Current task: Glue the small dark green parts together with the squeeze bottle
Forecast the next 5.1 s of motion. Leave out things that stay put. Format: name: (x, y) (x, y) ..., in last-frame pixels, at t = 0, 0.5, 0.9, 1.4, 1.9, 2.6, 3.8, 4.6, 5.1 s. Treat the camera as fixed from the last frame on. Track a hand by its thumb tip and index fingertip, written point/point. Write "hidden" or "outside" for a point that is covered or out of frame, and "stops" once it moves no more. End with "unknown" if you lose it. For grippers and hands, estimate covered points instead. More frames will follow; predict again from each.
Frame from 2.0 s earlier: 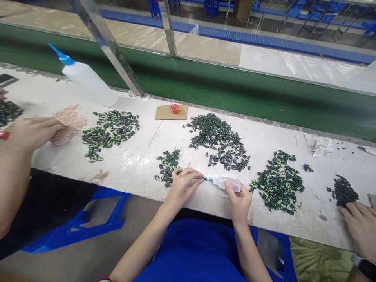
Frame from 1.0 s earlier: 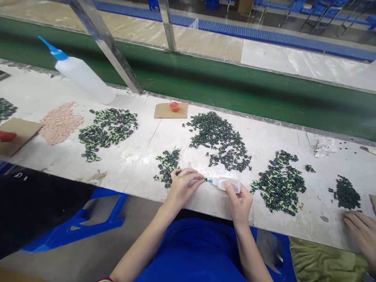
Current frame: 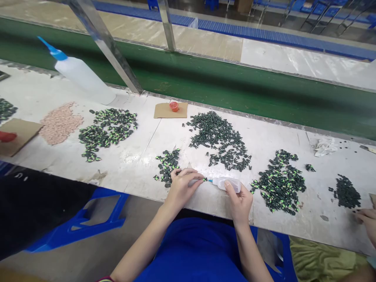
small squeeze glue bottle with blue tip: (228, 185) (241, 181) stops
small dark part with lime stripe: (205, 179) (205, 180) (204, 180) (204, 179) (204, 178) (214, 186) (218, 196) hidden hidden
tiny dark green piece: hidden hidden hidden (211, 180) (210, 181) (216, 187) (220, 196) hidden hidden
left hand: (201, 180)/(203, 179) (201, 180)/(203, 178) (208, 165)/(210, 166) (206, 178)/(209, 180) (201, 180)/(204, 177) (211, 188)/(215, 186) (211, 192)/(221, 195) (185, 158)/(188, 153) (176, 153)/(182, 155)
right hand: (227, 182)/(224, 186) (237, 183)/(240, 180) (231, 178)/(244, 169) (214, 186)/(211, 182) (213, 182)/(210, 181) (218, 190)/(217, 191) (220, 196)/(226, 188) (272, 190)/(271, 189) (230, 182)/(237, 173)

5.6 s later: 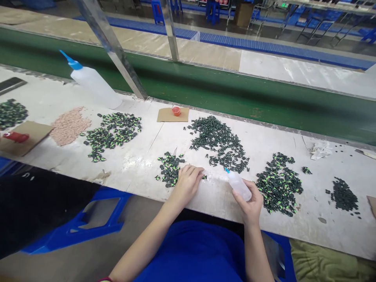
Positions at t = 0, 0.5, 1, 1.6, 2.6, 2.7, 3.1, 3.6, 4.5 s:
small squeeze glue bottle with blue tip: (238, 184) (228, 183) (226, 181) (227, 182) (226, 182) (226, 182) (231, 182) stops
left hand: (201, 175)/(204, 174) (202, 177)/(204, 173) (202, 176)/(203, 176) (202, 176)/(203, 176) (202, 177)/(204, 177) (202, 177)/(203, 176) (202, 178)/(203, 177) (206, 156)/(208, 157) (206, 185)/(209, 182)
right hand: (232, 189)/(237, 183) (226, 181)/(225, 184) (225, 181)/(222, 182) (225, 180)/(222, 182) (224, 180)/(222, 182) (224, 180)/(222, 182) (229, 180)/(227, 182) (224, 185)/(237, 180) (212, 192)/(209, 191)

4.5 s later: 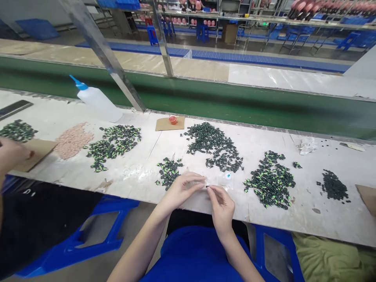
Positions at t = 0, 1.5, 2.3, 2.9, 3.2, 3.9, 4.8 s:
left hand: (203, 184)/(206, 181) (204, 186)/(206, 184) (205, 188)/(209, 188) (181, 166)/(188, 163) (181, 164)/(186, 165) (202, 183)/(203, 179) (202, 182)/(201, 177)
right hand: (209, 190)/(207, 189) (209, 188)/(207, 188) (209, 188)/(211, 186) (257, 180)/(258, 176) (220, 185)/(228, 173) (227, 182)/(228, 185) (222, 181)/(223, 188)

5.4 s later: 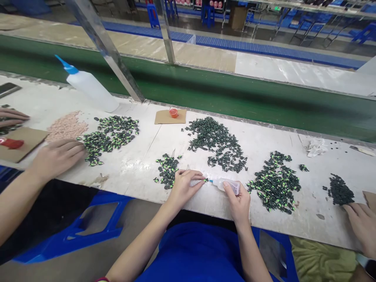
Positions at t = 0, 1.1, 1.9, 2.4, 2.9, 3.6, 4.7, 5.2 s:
small squeeze glue bottle with blue tip: (227, 186) (237, 180) stops
small dark part with lime stripe: (206, 180) (206, 180) hidden hidden (213, 183) (219, 186) hidden hidden
left hand: (203, 181)/(202, 178) (205, 168)/(206, 167) (209, 183)/(213, 183) unknown
right hand: (225, 182)/(225, 190) (231, 182)/(242, 180) (216, 195)/(218, 186) unknown

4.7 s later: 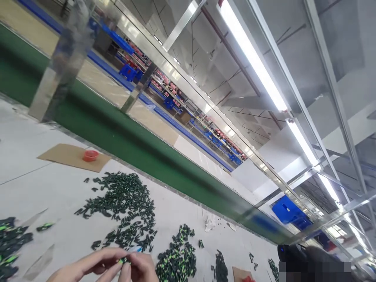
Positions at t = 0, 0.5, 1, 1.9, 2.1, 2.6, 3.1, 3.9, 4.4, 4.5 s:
small squeeze glue bottle with blue tip: (136, 250) (136, 250) (136, 250) (136, 250) (136, 250) (136, 250) (127, 254) (132, 265) (119, 268) (118, 268)
small dark part with lime stripe: hidden hidden (107, 276) (104, 264) (109, 265) hidden hidden hidden hidden hidden
tiny dark green piece: hidden hidden (109, 277) (107, 264) (111, 264) hidden hidden hidden hidden hidden

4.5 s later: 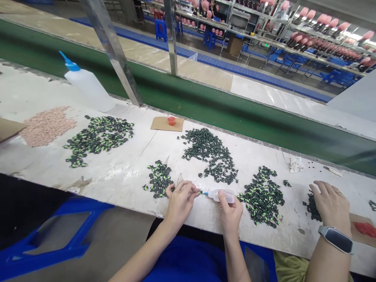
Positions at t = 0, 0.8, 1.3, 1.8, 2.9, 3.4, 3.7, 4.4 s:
left hand: (195, 191)/(196, 194) (194, 191)/(196, 193) (194, 191)/(194, 193) (194, 191)/(195, 192) (196, 177)/(200, 179) (198, 176)/(200, 178) (199, 178)/(204, 180) (197, 197)/(202, 193)
right hand: (222, 194)/(219, 198) (221, 196)/(218, 196) (221, 195)/(218, 196) (221, 191)/(220, 196) (216, 196)/(232, 184) (212, 203)/(215, 199) (203, 200)/(202, 191) (214, 202)/(211, 198)

